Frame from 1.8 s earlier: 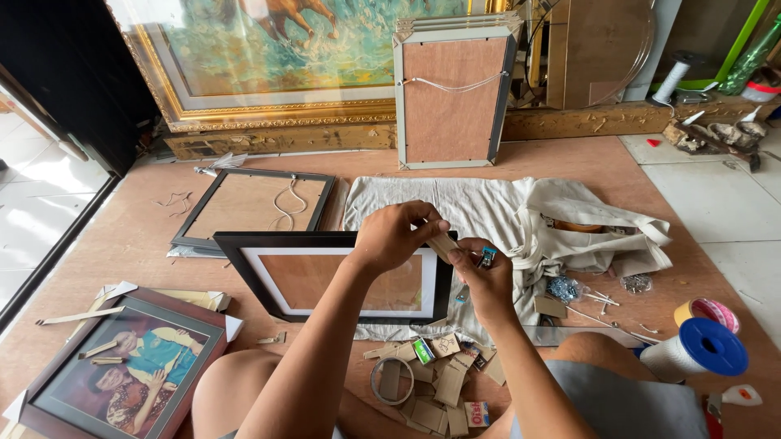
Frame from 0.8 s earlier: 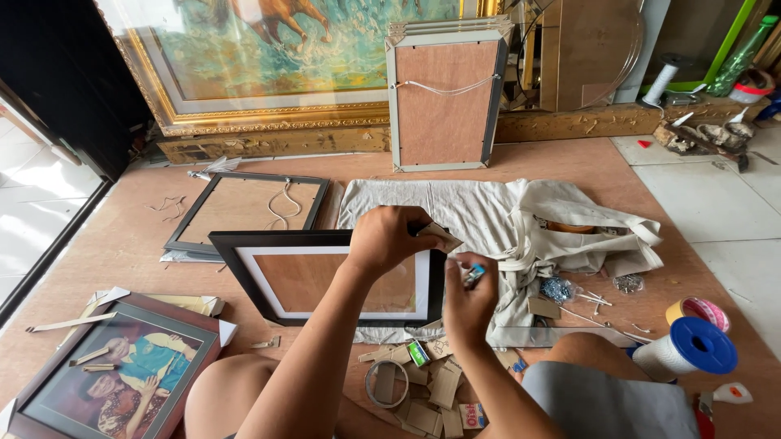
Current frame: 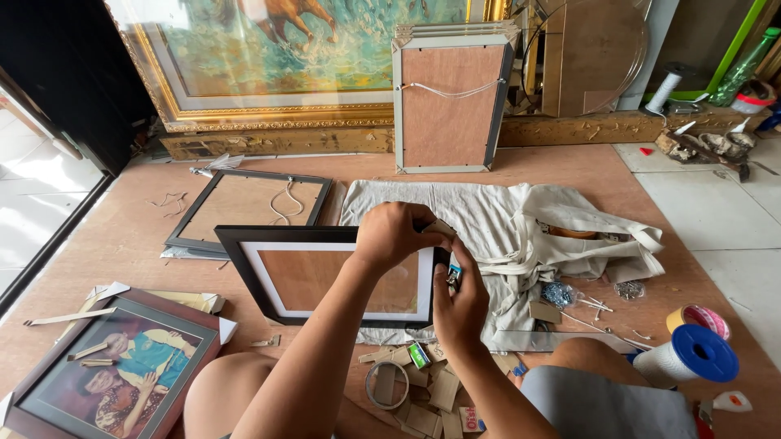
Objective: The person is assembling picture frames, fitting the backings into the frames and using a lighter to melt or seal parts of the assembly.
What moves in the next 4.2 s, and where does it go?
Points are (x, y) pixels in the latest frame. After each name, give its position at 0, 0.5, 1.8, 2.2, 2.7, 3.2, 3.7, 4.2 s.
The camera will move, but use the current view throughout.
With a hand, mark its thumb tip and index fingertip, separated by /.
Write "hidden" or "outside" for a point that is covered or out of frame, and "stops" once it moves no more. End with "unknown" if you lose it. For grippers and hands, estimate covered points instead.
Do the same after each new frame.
black picture frame with white mat: (338, 276) (335, 276) (329, 356) (324, 370) stops
blue and silver stapler: (453, 276) (468, 261) (466, 359) (460, 381) stops
cardboard corner protector: (441, 229) (442, 231) (457, 383) hidden hidden hidden hidden hidden
left hand: (448, 242)/(430, 232) (444, 241)/(430, 231) (451, 387)/(450, 370) (444, 418)/(452, 392) (445, 421)/(448, 396) (445, 423)/(449, 396) (445, 417)/(451, 393) (443, 417)/(451, 391)
right hand: (444, 268)/(456, 240) (446, 246)/(458, 242) (471, 393)/(456, 331) (465, 420)/(452, 368) (462, 417)/(459, 380) (456, 420)/(451, 373) (467, 411)/(453, 367) (468, 413)/(455, 370)

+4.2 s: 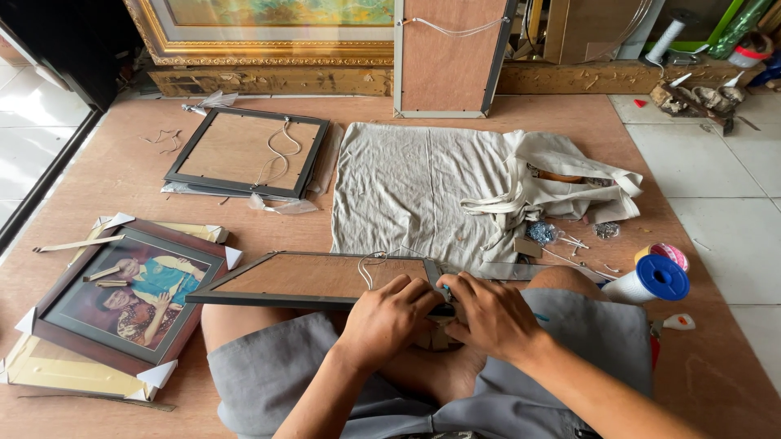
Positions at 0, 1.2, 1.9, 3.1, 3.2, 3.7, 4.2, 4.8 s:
black picture frame with white mat: (325, 280) (312, 260) (333, 225) stops
blue and silver stapler: (445, 293) (455, 263) (475, 192) (475, 192) (474, 188) (461, 208) (459, 198) (483, 226)
cardboard corner protector: hidden (439, 283) (441, 211) (439, 197) (439, 198) (434, 197) (427, 189) (439, 197)
left hand: (431, 322)/(438, 300) (429, 289)/(423, 275) (443, 209)/(428, 203) (443, 193)/(432, 188) (445, 192)/(434, 187) (438, 193)/(422, 187) stops
right hand: (452, 321)/(443, 285) (438, 297)/(433, 273) (446, 199)/(448, 197) (447, 189)/(448, 188) (449, 192)/(454, 168) (437, 200)/(435, 185) (434, 191)/(436, 187) (473, 177)/(458, 184)

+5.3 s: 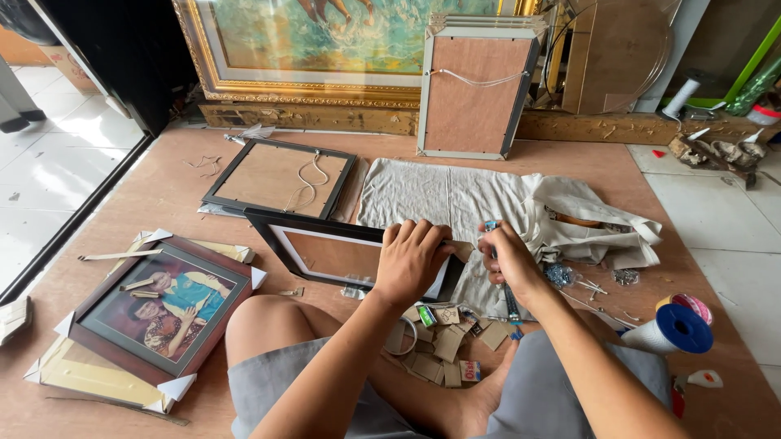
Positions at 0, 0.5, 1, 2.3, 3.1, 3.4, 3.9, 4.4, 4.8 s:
black picture frame with white mat: (354, 256) (351, 260) (339, 286) (340, 287) (363, 257) (367, 255) (370, 207) (384, 220) (383, 219)
blue and silver stapler: (500, 268) (490, 253) (461, 282) (458, 306) (484, 232) (497, 239) (501, 265) (449, 300) (502, 293)
cardboard corner protector: (460, 250) (459, 269) (457, 309) (457, 313) (461, 242) (473, 244) (256, 171) (289, 172) (290, 172)
left hand: (458, 250)/(444, 239) (457, 272)/(444, 258) (448, 317)/(441, 298) (448, 315)/(445, 296) (293, 241)/(250, 239) (290, 216)/(277, 226) (422, 180)/(395, 145) (445, 208)/(431, 179) (440, 216)/(429, 178)
right hand: (484, 235)/(479, 233) (483, 228)/(482, 252) (454, 323)/(443, 262) (455, 322)/(441, 293) (470, 229)/(464, 224) (487, 230)/(484, 225) (473, 261)/(488, 265) (452, 321)/(450, 311) (478, 271)/(469, 280)

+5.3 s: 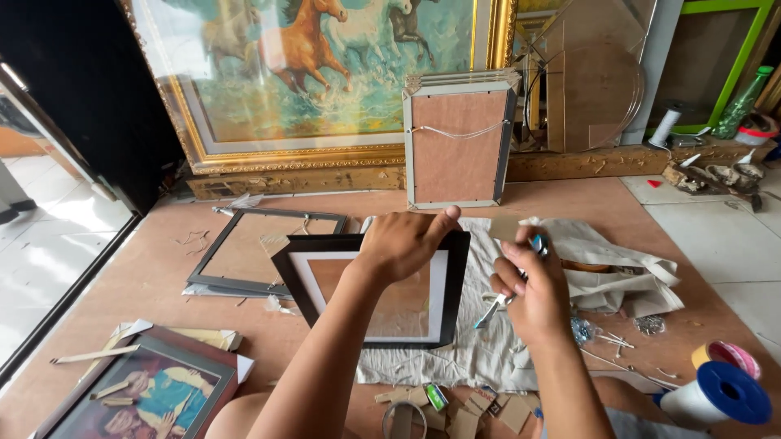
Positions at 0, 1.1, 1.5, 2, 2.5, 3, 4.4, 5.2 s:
black picture frame with white mat: (376, 290) (377, 292) (379, 293) (379, 288) (381, 287) (381, 293) (365, 350) (361, 411)
blue and silver stapler: (512, 280) (502, 274) (507, 267) (513, 267) (459, 274) (479, 271) (501, 319) (493, 420)
cardboard corner protector: (273, 244) (276, 250) (278, 249) (280, 241) (284, 234) (279, 246) (249, 349) outside
cardboard corner protector: (504, 228) (457, 247) (460, 244) (462, 236) (460, 227) (460, 237) hidden hidden
left hand: (457, 203)/(435, 249) (444, 264)/(451, 227) (452, 255)/(451, 238) (458, 243)/(445, 230) (461, 233)/(445, 226) (459, 248)/(446, 242) (487, 355)/(472, 342) outside
right hand: (507, 249)/(519, 241) (465, 257)/(492, 243) (465, 256)/(498, 233) (484, 252)/(499, 247) (456, 279)/(474, 235) (465, 261)/(474, 228) (487, 353)/(483, 302) outside/(479, 404)

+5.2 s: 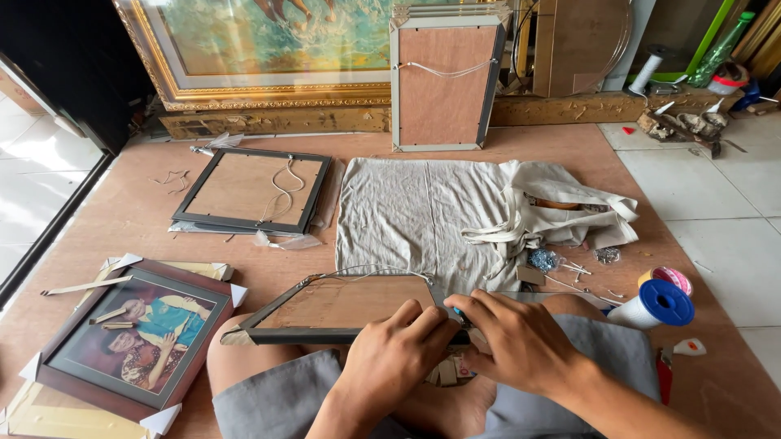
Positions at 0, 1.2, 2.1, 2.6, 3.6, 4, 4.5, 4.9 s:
black picture frame with white mat: (348, 310) (334, 291) (359, 249) (360, 244) (357, 239) (360, 242) (346, 248) (343, 251)
blue and silver stapler: (461, 316) (482, 291) (478, 194) (479, 194) (466, 209) (463, 203) (494, 254) (494, 243)
cardboard corner protector: (237, 337) (221, 283) (244, 202) (248, 192) (251, 184) (250, 186) (240, 204) (236, 213)
cardboard corner protector: hidden hidden (441, 222) (440, 211) (442, 205) (441, 204) (441, 224) (439, 231)
left hand: (447, 335)/(446, 330) (444, 317)/(436, 300) (440, 217)/(428, 211) (442, 201)/(430, 199) (442, 195)/(429, 187) (442, 200)/(435, 189) (440, 219)/(427, 208) (438, 229)/(426, 219)
right hand: (465, 348)/(450, 303) (447, 312)/(446, 285) (444, 214)/(453, 212) (444, 197)/(453, 204) (440, 206)/(435, 184) (440, 201)/(439, 189) (469, 209)/(458, 197) (474, 179)/(473, 209)

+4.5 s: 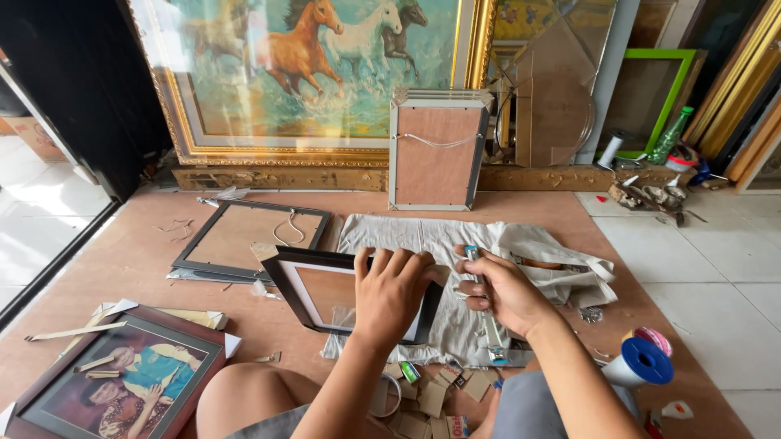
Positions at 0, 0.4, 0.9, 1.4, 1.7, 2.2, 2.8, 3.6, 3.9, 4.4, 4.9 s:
black picture frame with white mat: (354, 294) (352, 296) (347, 299) (341, 337) (337, 340) (339, 339) (339, 340) (364, 281) (363, 287) (366, 295) (376, 308)
blue and silver stapler: (484, 302) (484, 293) (449, 281) (442, 343) (438, 349) (435, 351) (448, 324) (457, 304) (475, 315) stops
cardboard corner protector: (265, 251) (262, 259) (259, 275) (239, 327) (237, 336) (238, 338) (241, 337) (271, 240) (275, 237) (260, 281) (296, 377)
cardboard corner protector: (438, 274) (437, 280) (437, 301) (435, 357) (438, 365) (437, 366) (438, 365) (437, 262) (449, 261) (462, 291) (468, 357)
left hand: (437, 270)/(426, 260) (436, 278)/(426, 270) (438, 300)/(427, 288) (435, 360)/(421, 339) (434, 369)/(420, 348) (429, 372)/(413, 336) (438, 372)/(423, 334) (374, 279)/(349, 239) (285, 280)/(254, 276) (338, 314)/(308, 292) (285, 303)/(313, 296)
right hand: (462, 263)/(452, 252) (466, 237)/(466, 263) (438, 324)/(432, 270) (436, 373)/(421, 328) (436, 378)/(420, 339) (440, 376)/(421, 343) (441, 385)/(430, 349) (451, 322)/(453, 294) (406, 327)/(435, 336) (422, 312)/(424, 306) (409, 325)/(409, 315)

